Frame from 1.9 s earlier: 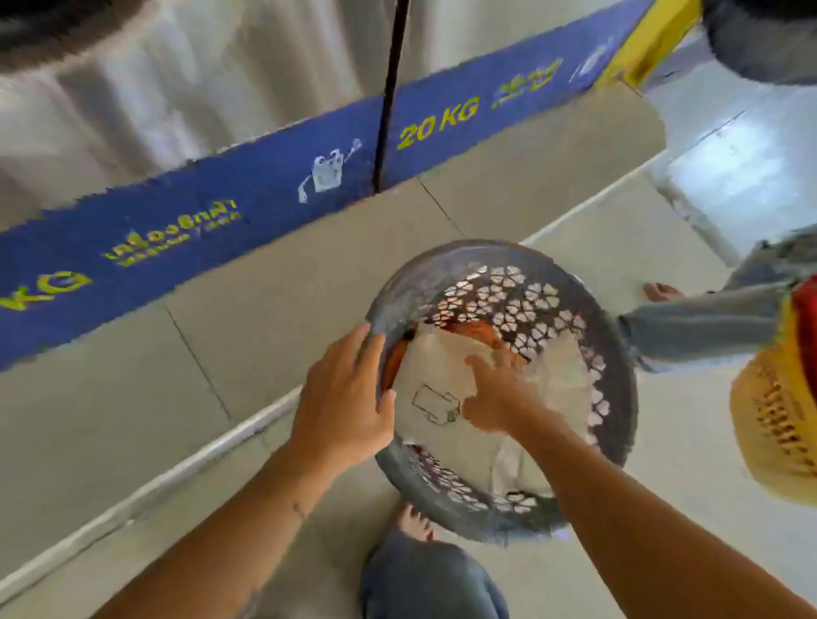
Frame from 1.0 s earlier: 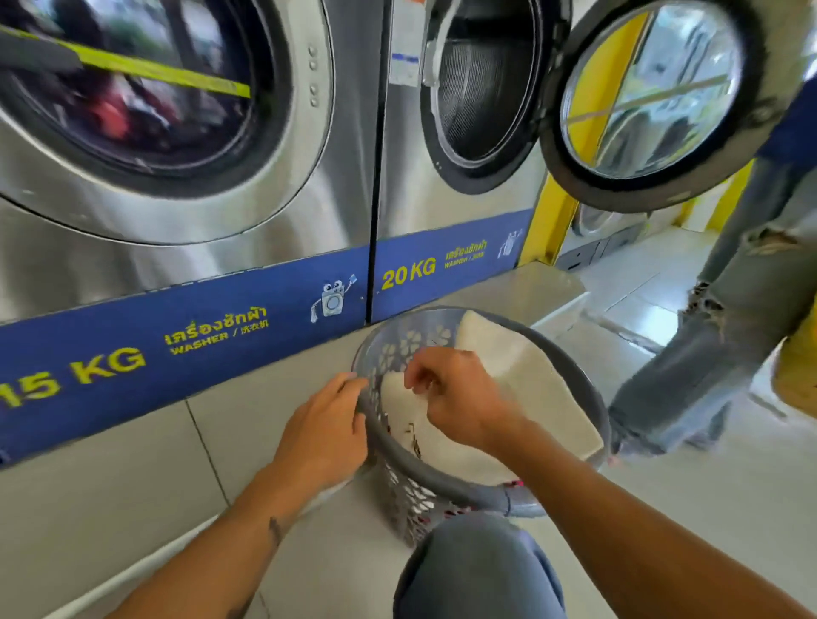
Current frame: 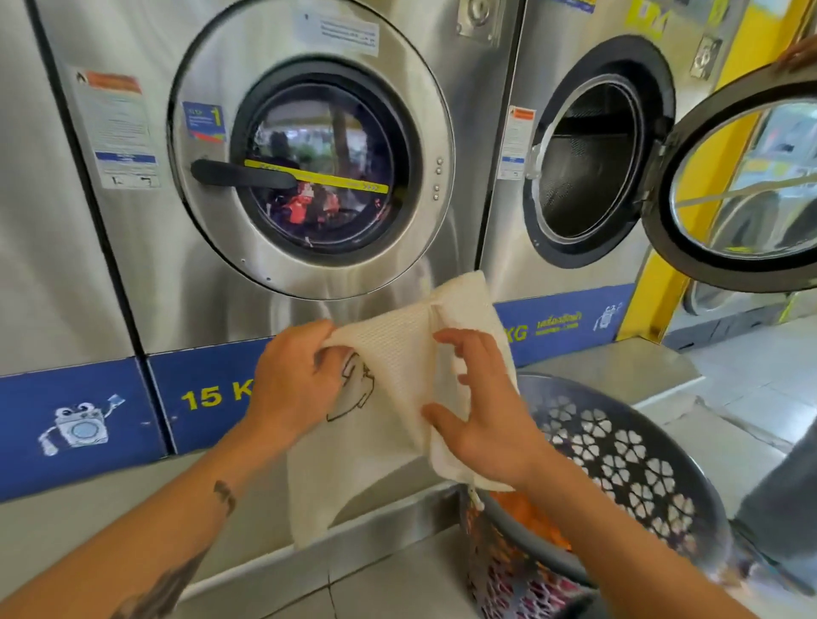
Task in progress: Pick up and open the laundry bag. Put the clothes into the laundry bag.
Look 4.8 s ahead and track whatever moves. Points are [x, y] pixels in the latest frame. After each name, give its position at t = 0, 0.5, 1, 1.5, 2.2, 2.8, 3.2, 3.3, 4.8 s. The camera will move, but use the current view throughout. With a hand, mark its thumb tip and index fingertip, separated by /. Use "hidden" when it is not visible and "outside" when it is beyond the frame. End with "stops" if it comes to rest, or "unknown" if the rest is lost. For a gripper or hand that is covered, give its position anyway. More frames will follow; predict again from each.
white mesh laundry bag: [389, 396] [347, 510] [336, 520] [363, 544] [351, 564] [400, 506] [440, 466] [440, 471] [419, 479]
orange garment: [530, 517] [530, 517] [530, 517] [530, 517] [530, 517] [530, 517] [530, 517] [530, 517] [459, 436]
left hand: [339, 339]/[336, 360] [278, 456]/[299, 433] [290, 455]/[317, 429] [320, 521]/[315, 444] [305, 513]/[315, 439] [393, 439]/[405, 413] [437, 425]/[453, 400] [442, 428]/[458, 403] [442, 410]/[443, 393]
right hand: [422, 410]/[434, 339] [359, 470]/[323, 457] [358, 494]/[331, 479] [370, 492]/[356, 505] [377, 513]/[371, 517] [443, 451]/[414, 446] [508, 467]/[502, 442] [507, 484]/[501, 462] [486, 425]/[474, 412]

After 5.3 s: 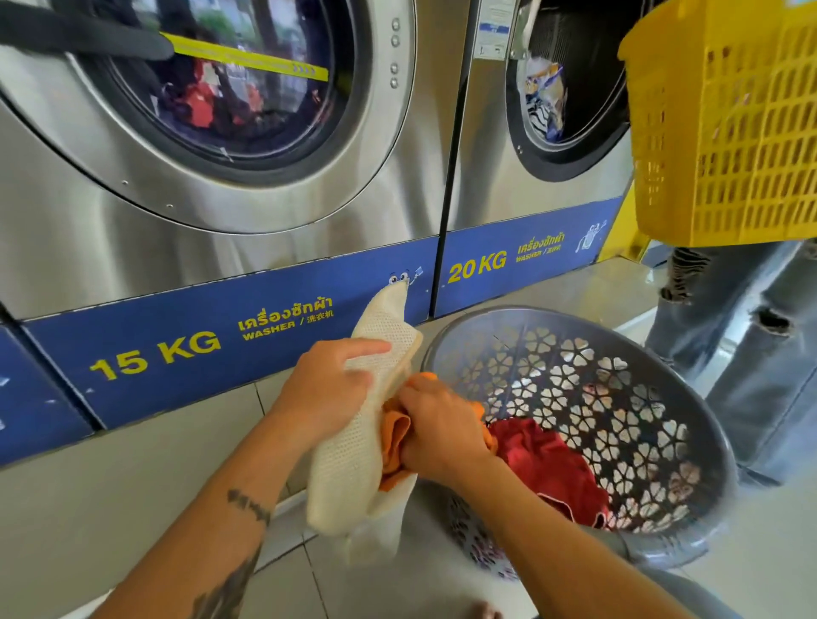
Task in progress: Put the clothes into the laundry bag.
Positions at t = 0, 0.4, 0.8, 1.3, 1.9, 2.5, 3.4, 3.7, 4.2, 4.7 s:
white mesh laundry bag: [357, 447] [353, 455] [355, 462] [364, 452] [345, 468] [337, 458] [349, 459] [348, 465] [357, 462] [346, 464]
orange garment: [406, 434] [405, 422] [419, 428] [412, 410] [419, 425] [423, 413] [402, 411] [409, 435] [401, 415] [410, 465]
left hand: [363, 375]/[394, 342] [356, 376]/[383, 341] [361, 383]/[382, 348] [360, 367]/[380, 326] [355, 372]/[369, 335] [345, 368]/[365, 326] [355, 366]/[372, 330] [346, 374]/[365, 338] [356, 379]/[375, 343] [345, 384]/[368, 347]
right hand: [402, 426]/[399, 417] [404, 434]/[388, 437] [440, 416]/[431, 398] [415, 392]/[418, 388] [428, 429]/[432, 405] [391, 470]/[363, 449] [401, 427]/[403, 389] [425, 425]/[399, 379] [402, 434]/[376, 389] [434, 456]/[415, 411]

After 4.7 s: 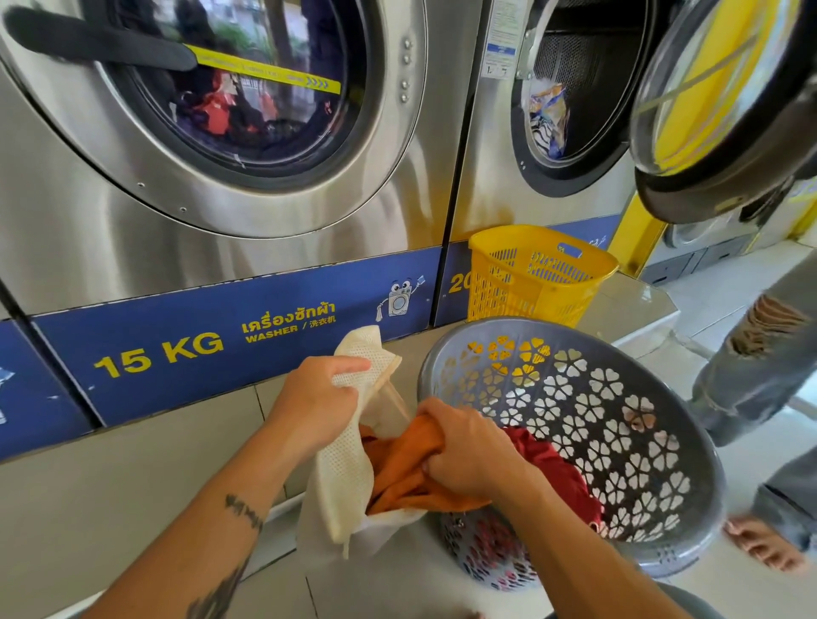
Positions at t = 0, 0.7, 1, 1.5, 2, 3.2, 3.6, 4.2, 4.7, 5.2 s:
white mesh laundry bag: [347, 466] [351, 476] [364, 480] [390, 520] [395, 478] [366, 456] [355, 473] [353, 474] [348, 466] [343, 469]
orange garment: [408, 470] [385, 476] [396, 484] [423, 526] [421, 484] [398, 464] [394, 491] [395, 486] hidden hidden
red garment with white drawstring: [555, 472] [555, 472] [555, 472] [555, 472] [494, 448] hidden [424, 417] hidden [407, 424] [389, 455]
left hand: [349, 387]/[372, 352] [341, 405]/[367, 368] [353, 397]/[375, 359] [369, 449]/[388, 411] [379, 405]/[393, 375] [337, 374]/[376, 334] [328, 379]/[356, 338] stops
right hand: [433, 461]/[415, 417] [411, 466]/[395, 408] [418, 469]/[403, 408] [463, 440]/[459, 415] [477, 479]/[463, 433] [456, 364]/[472, 367] [451, 405]/[434, 371] [403, 436]/[403, 404] [431, 428]/[441, 354] [428, 436]/[427, 426]

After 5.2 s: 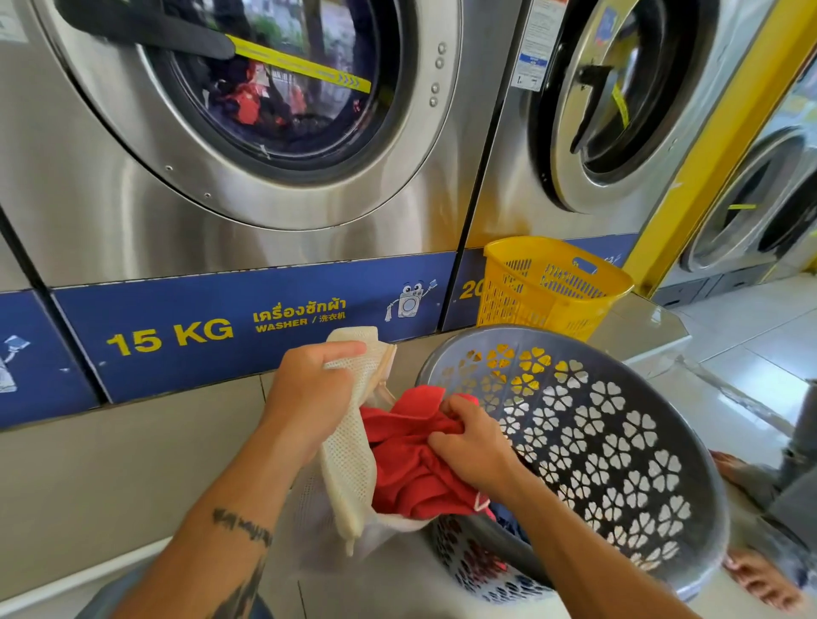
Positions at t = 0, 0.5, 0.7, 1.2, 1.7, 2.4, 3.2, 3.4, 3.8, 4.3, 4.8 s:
white mesh laundry bag: [347, 466] [344, 466] [342, 469] [350, 467] [346, 472] [347, 482] [331, 478] [339, 488] [345, 507] [310, 602] [297, 594]
red garment with white drawstring: [419, 457] [420, 442] [422, 451] [425, 450] [416, 474] [411, 469] [390, 442] [397, 451] [384, 467] [330, 555] [314, 558]
left hand: [338, 377]/[366, 337] [343, 377]/[371, 340] [341, 376]/[372, 337] [351, 385]/[380, 347] [341, 378]/[371, 343] [342, 392]/[377, 352] [325, 368]/[353, 332] [332, 381]/[363, 343] [340, 396]/[367, 357] [264, 520]/[296, 474] [257, 521]/[290, 478]
right hand: [432, 440]/[432, 430] [384, 478]/[367, 464] [436, 422]/[434, 367] [429, 434]/[426, 399] [391, 496]/[364, 435] [430, 471]/[435, 428] [389, 493]/[369, 447] [403, 501]/[399, 403] [392, 489]/[394, 477] [357, 521]/[340, 525] [314, 610]/[314, 546]

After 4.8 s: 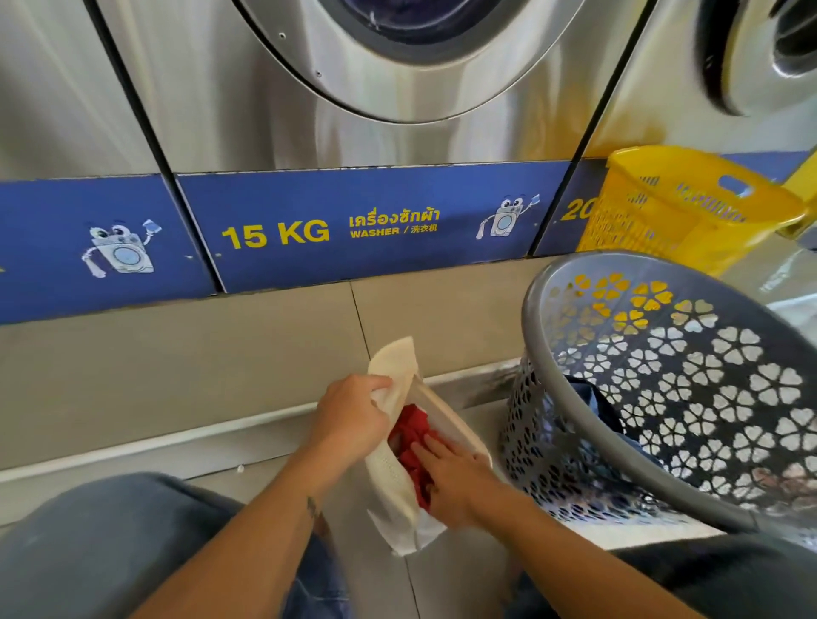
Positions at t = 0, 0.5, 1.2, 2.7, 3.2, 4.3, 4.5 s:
white mesh laundry bag: [402, 472] [413, 472] [449, 455] [446, 459] [435, 462] [421, 468] [413, 478]
red garment with white drawstring: [412, 447] [431, 459] [466, 450] [457, 444] [444, 454] [438, 455] [430, 463]
blue-gray garment: [590, 402] [590, 402] [611, 433] [630, 347] [556, 380] [507, 401] [494, 405]
left hand: [367, 406]/[393, 374] [385, 411]/[396, 374] [455, 389]/[451, 371] [418, 389]/[429, 355] [389, 405]/[406, 369] [386, 402]/[401, 368] [382, 404]/[399, 369]
right hand: [411, 488]/[408, 437] [446, 427]/[422, 387] [589, 399]/[564, 365] [666, 326]/[655, 304] [572, 375]/[588, 316] [515, 405]/[533, 317] [545, 400]/[532, 339]

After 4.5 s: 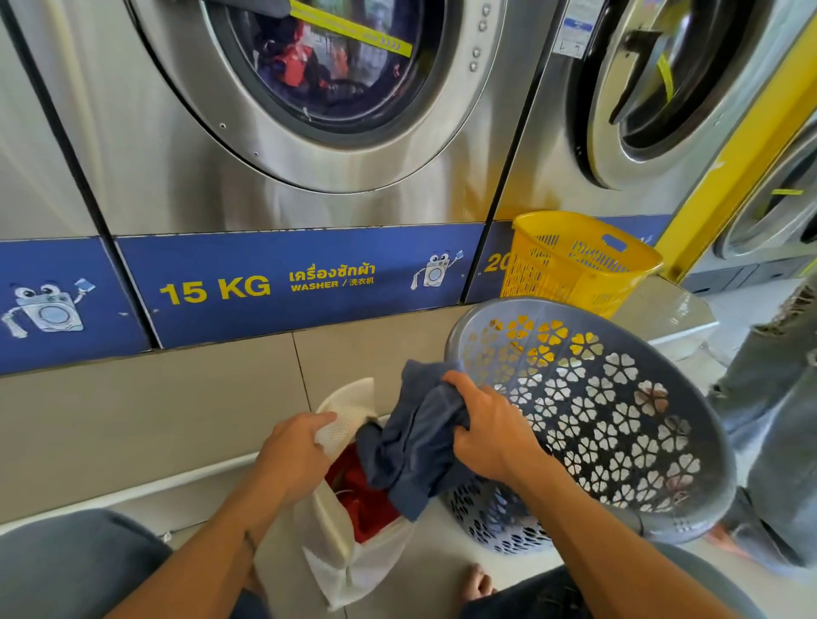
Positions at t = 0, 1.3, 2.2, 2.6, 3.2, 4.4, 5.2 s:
white mesh laundry bag: [345, 517] [332, 520] [328, 514] [318, 506] [322, 494] [343, 505] [392, 487]
blue-gray garment: [415, 437] [399, 469] [376, 469] [340, 494] [321, 468] [350, 486] [409, 468]
left hand: [314, 445]/[332, 411] [305, 448]/[329, 414] [291, 462]/[310, 421] [286, 458]/[308, 422] [290, 443]/[311, 421] [323, 450]/[334, 416] [363, 422]/[380, 387]
right hand: [458, 428]/[447, 375] [457, 438]/[441, 375] [334, 525]/[315, 481] [356, 511]/[356, 460] [305, 501]/[301, 469] [360, 486]/[348, 449] [508, 450]/[500, 403]

